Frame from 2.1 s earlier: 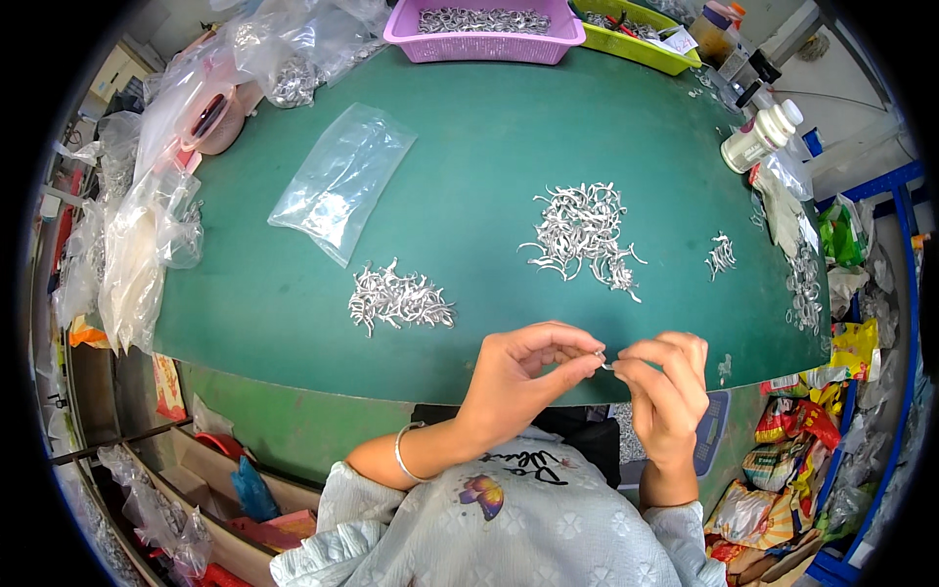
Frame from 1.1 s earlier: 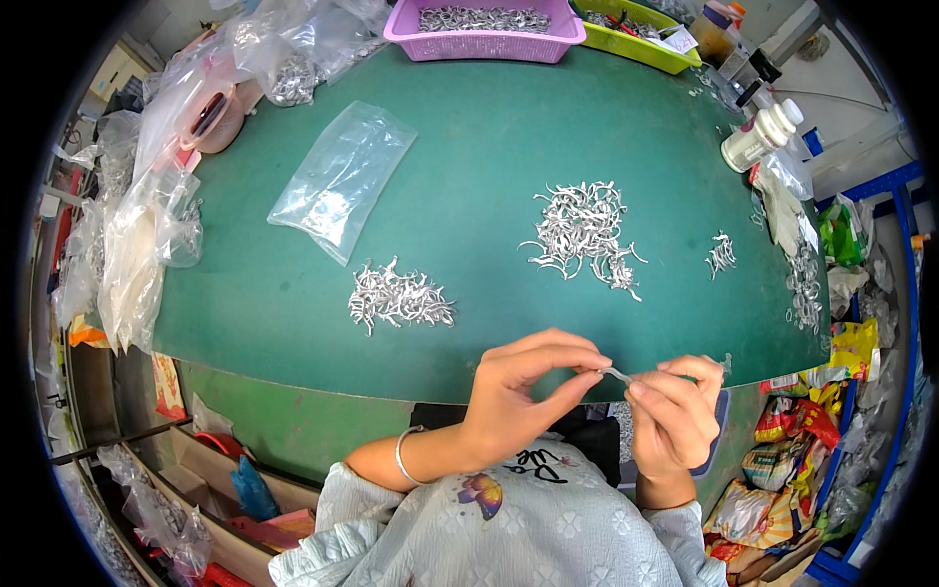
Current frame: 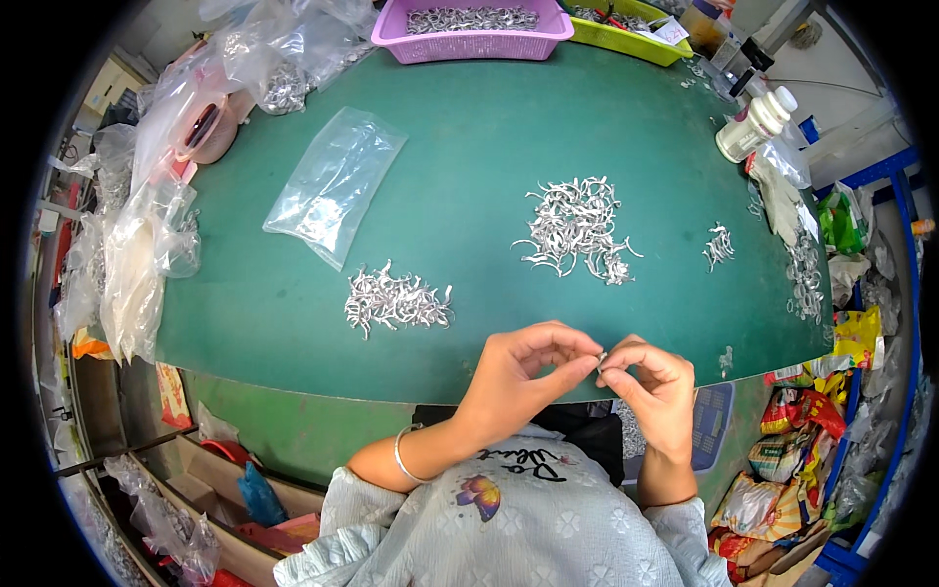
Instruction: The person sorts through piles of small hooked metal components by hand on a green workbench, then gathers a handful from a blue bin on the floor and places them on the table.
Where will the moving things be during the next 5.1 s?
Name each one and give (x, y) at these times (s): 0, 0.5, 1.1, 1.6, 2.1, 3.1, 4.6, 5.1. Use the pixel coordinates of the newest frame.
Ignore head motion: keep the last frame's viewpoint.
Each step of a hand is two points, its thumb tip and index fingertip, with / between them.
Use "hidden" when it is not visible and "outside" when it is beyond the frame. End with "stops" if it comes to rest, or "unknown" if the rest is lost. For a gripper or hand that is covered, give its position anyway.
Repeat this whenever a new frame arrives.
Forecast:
small curved metal hook: (602, 361) (606, 380) (613, 385) (606, 373) (608, 377) hidden hidden hidden
small curved metal hook: hidden hidden hidden hidden hidden (601, 323) (612, 378) (601, 366)
left hand: (584, 368)/(596, 348) (588, 376)/(595, 363) (589, 387)/(599, 368) (594, 384)/(600, 371) (585, 369)/(596, 363) (541, 346)/(544, 308) (583, 378)/(599, 366) (569, 359)/(577, 353)
right hand: (601, 375)/(603, 368) (614, 389)/(618, 382) (620, 391)/(631, 384) (625, 377)/(603, 375) (617, 382)/(616, 373) (624, 327)/(625, 319) (617, 385)/(634, 378) (639, 344)/(633, 355)

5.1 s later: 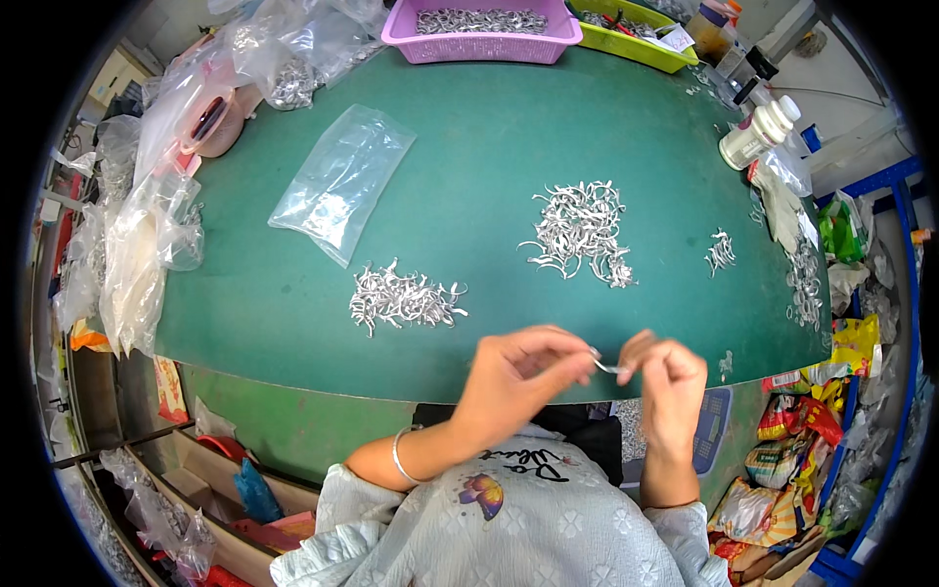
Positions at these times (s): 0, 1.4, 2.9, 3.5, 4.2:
small curved metal hook: hidden (638, 266) (627, 365) (623, 366) (560, 330)
left hand: (575, 360)/(583, 354) (546, 273)/(559, 248) (606, 368)/(619, 354) (606, 375)/(616, 357) (531, 328)/(537, 328)
right hand: (643, 347)/(637, 357) (650, 267)/(645, 259) (646, 361)/(631, 355) (632, 380)/(642, 365) (653, 310)/(640, 309)

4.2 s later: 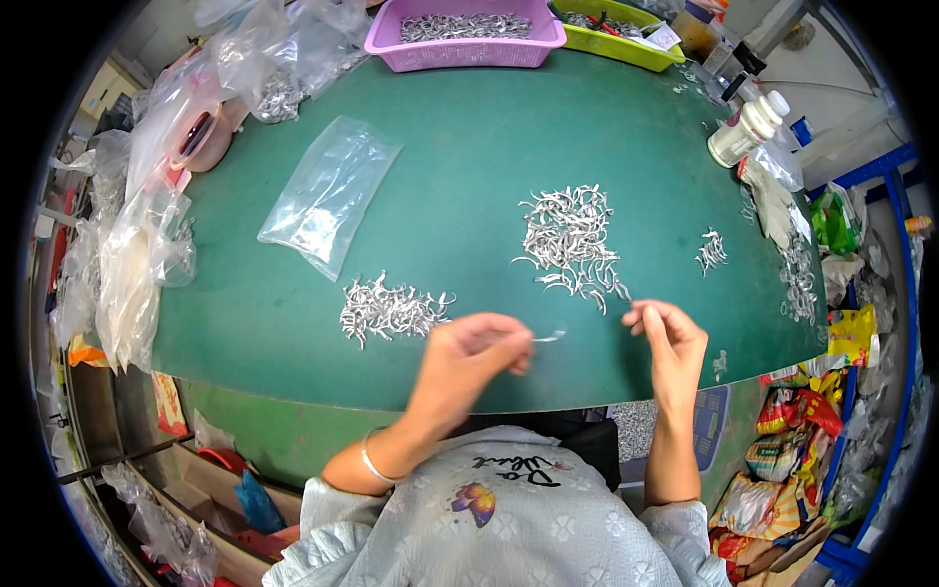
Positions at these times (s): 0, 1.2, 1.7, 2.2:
small curved metal hook: (628, 299) (600, 374) (607, 381) (609, 387)
left hand: (519, 337)/(525, 336) (580, 369)/(589, 359) (582, 381)/(592, 370) (581, 390)/(597, 374)
right hand: (643, 313)/(630, 312) (620, 382)/(620, 368) (614, 389)/(623, 375) (612, 398)/(626, 391)

